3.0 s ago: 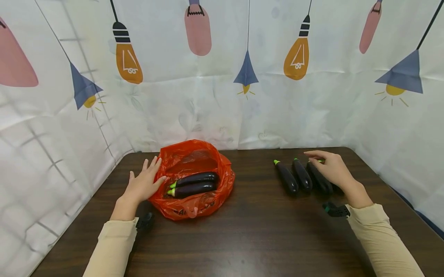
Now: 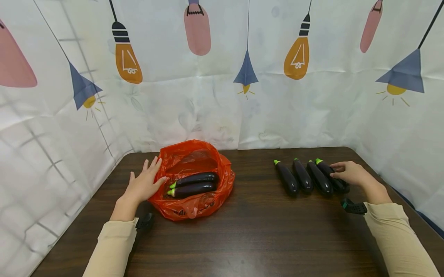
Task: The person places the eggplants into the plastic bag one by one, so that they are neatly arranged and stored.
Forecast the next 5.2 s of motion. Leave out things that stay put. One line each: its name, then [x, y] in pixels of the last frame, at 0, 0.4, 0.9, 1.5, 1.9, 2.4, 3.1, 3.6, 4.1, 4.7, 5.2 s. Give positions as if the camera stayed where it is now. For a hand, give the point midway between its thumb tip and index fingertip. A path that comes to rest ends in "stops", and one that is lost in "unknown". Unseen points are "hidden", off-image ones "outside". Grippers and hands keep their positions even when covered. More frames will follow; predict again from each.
dark purple eggplant with green stem: [333, 176] [335, 172] [334, 169] [324, 166] [314, 163] [297, 160] [277, 157] [264, 156] [246, 157] [225, 154] [209, 155]
right hand: [329, 172] [331, 168] [329, 164] [318, 161] [307, 160] [293, 158] [273, 155] [260, 154] [240, 155] [219, 153] [203, 156]

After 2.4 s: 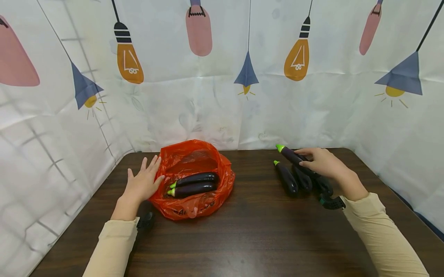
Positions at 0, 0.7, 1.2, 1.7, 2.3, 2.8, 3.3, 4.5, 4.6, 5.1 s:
dark purple eggplant with green stem: [297, 160] [277, 157] [264, 156] [246, 157] [225, 154] [209, 155] [195, 161] [189, 167] stops
right hand: [292, 159] [273, 156] [260, 155] [240, 155] [219, 153] [204, 156] [190, 161] [184, 165] stops

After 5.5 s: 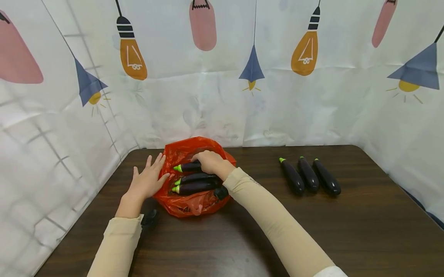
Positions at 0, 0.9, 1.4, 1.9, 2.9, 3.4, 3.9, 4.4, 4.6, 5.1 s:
right hand: [189, 164] [192, 165] [192, 165] [194, 162] [202, 154] [217, 154] [241, 159] [262, 155] [271, 154] [290, 153]

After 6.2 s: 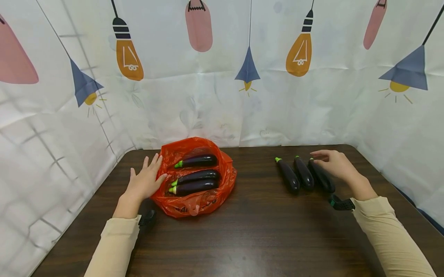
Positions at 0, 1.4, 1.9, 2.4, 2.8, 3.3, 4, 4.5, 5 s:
dark purple eggplant with green stem: [322, 176] [320, 176] [320, 176] [321, 176] [325, 172] [322, 168] [310, 162] [299, 160] [284, 158]
right hand: [307, 158] [314, 170] [314, 171] [315, 170] [318, 167] [314, 163] [301, 157] [289, 156] [275, 155]

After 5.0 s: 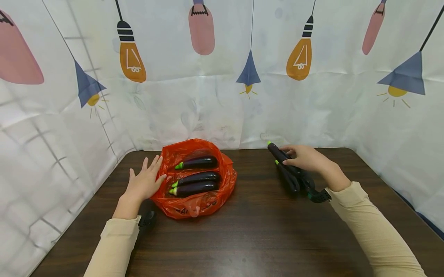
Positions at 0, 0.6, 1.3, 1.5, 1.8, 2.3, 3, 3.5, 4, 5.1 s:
dark purple eggplant with green stem: [285, 159] [270, 157] [255, 156] [249, 155] [242, 155] [224, 157] [205, 161] [194, 163] stops
right hand: [275, 157] [261, 155] [246, 155] [240, 154] [232, 155] [217, 159] [201, 163] [190, 164] stops

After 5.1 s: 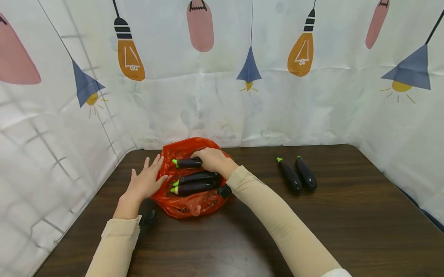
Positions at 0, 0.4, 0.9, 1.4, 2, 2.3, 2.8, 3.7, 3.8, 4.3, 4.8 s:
right hand: [188, 161] [190, 163] [189, 166] [189, 168] [190, 168] [190, 165] [191, 162] [201, 158] [204, 158] [224, 156] [248, 158]

